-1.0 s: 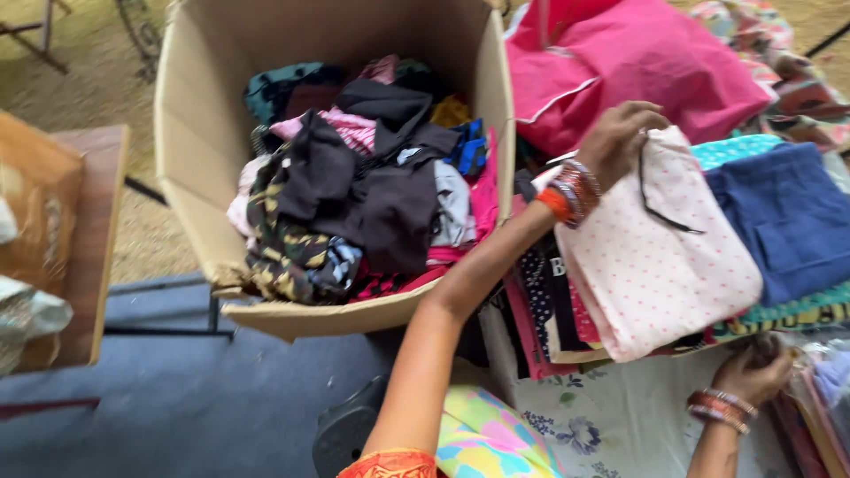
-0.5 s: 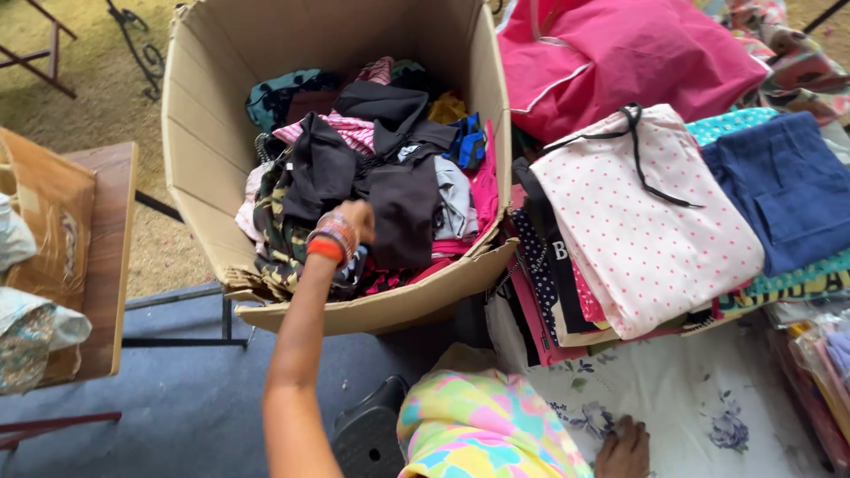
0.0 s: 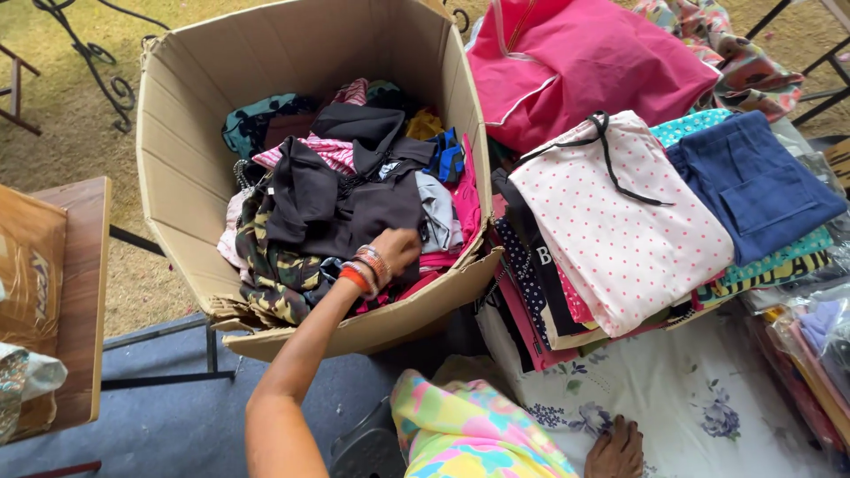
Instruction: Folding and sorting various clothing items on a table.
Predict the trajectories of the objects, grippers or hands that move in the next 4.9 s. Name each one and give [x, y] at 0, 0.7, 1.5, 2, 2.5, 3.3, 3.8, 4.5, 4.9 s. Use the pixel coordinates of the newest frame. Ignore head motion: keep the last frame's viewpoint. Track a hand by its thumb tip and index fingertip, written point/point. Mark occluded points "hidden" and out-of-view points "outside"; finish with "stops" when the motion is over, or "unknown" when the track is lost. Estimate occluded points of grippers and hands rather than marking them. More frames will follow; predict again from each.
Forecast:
bright pink T-shirt with gold print: [466, 202] [424, 192] [335, 175] [307, 69] [330, 76] [360, 84] outside outside outside
left hand: [415, 257]/[413, 253] [374, 142]/[383, 144] [199, 87]/[221, 92] [87, 8]/outside unknown
right hand: [605, 432]/[621, 415] [590, 427]/[607, 409] [592, 421]/[608, 404] [599, 425]/[614, 407] [596, 421]/[612, 406] [587, 404]/[595, 387] [481, 439]/[498, 407] outside outside

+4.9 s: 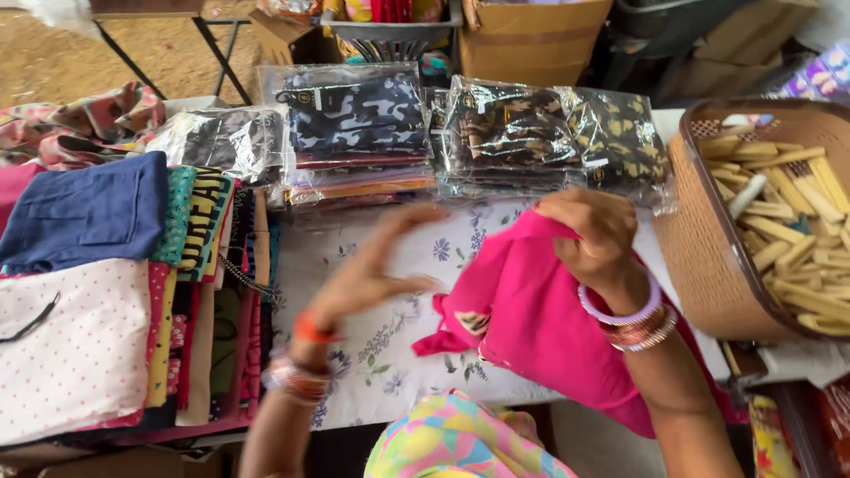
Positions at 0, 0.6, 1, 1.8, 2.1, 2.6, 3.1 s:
bright pink T-shirt with gold print: [545, 312] [555, 290] [456, 287] [428, 300] [436, 301] [436, 305] [468, 219]
left hand: [433, 291]/[435, 221] [441, 266]/[439, 256] [411, 279]/[427, 276] [441, 358]/[422, 307] [453, 340]/[431, 300] [419, 323]/[413, 304] [377, 255]/[379, 223]
right hand: [550, 217]/[556, 204] [721, 195]/[739, 181] [524, 266]/[509, 255] [456, 352]/[438, 316] [485, 371]/[476, 333] [467, 266]/[476, 260] [640, 190]/[630, 199]

